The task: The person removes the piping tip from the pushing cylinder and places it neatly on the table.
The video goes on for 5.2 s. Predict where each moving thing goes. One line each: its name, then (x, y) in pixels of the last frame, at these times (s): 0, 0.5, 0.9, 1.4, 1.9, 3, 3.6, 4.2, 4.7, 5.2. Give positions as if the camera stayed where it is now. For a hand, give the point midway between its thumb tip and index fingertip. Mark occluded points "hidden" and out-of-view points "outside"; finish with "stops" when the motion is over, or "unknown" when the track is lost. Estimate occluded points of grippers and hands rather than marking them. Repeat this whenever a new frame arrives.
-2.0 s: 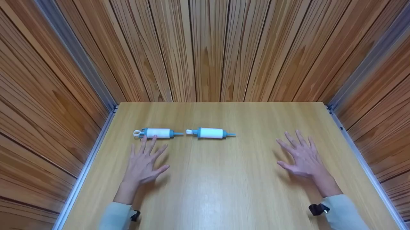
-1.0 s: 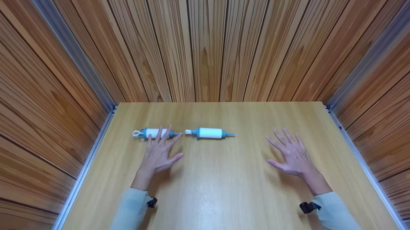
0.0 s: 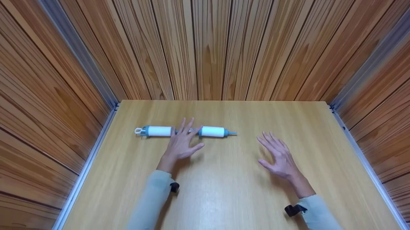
white and blue icing syringe cylinder: (211, 132) (211, 132) (211, 132) (212, 133) (212, 137) (213, 137) (211, 138) (212, 140) (214, 144) (217, 149)
blue piping tip: (229, 133) (229, 133) (229, 133) (230, 132) (230, 133) (231, 135) (231, 136) (233, 139) (237, 144) (240, 149)
left hand: (206, 135) (209, 133) (212, 135) (212, 137) (210, 139) (209, 139) (207, 141) (207, 143) (209, 147) (211, 151)
right hand: (262, 149) (259, 149) (259, 149) (260, 148) (259, 147) (262, 144) (260, 144) (258, 144) (252, 146) (246, 149)

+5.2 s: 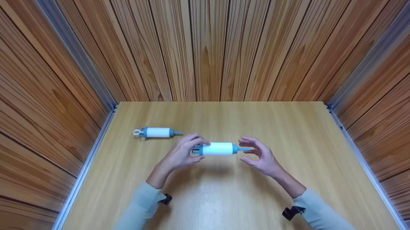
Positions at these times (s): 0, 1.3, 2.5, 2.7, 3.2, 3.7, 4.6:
left hand: (210, 151) (212, 153) (215, 154) stops

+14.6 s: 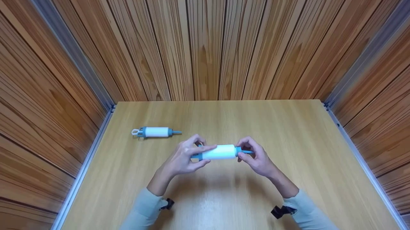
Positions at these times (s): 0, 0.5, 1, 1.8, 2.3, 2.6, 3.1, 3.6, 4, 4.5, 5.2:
white and blue icing syringe cylinder: (217, 152) (217, 151) (218, 152) (218, 151) (216, 151) (215, 150) (213, 148) (211, 145) (207, 144) (203, 143) (199, 145)
left hand: (216, 155) (216, 154) (216, 155) (217, 154) (215, 154) (214, 152) (212, 150) (209, 147) (206, 146) (202, 145) (198, 146)

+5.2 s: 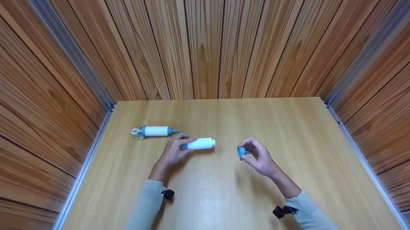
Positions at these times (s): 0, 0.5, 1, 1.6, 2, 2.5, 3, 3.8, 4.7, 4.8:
blue piping tip: (242, 151) (242, 151) (243, 151) (242, 151) (242, 150) (243, 147) (241, 148) (241, 145) (236, 142) (235, 141)
left hand: (198, 145) (196, 145) (196, 146) (196, 146) (197, 147) (197, 145) (199, 141) (209, 138) (221, 138) (222, 139)
right hand: (243, 152) (243, 152) (243, 152) (243, 152) (243, 151) (244, 147) (241, 147) (242, 145) (236, 143) (235, 143)

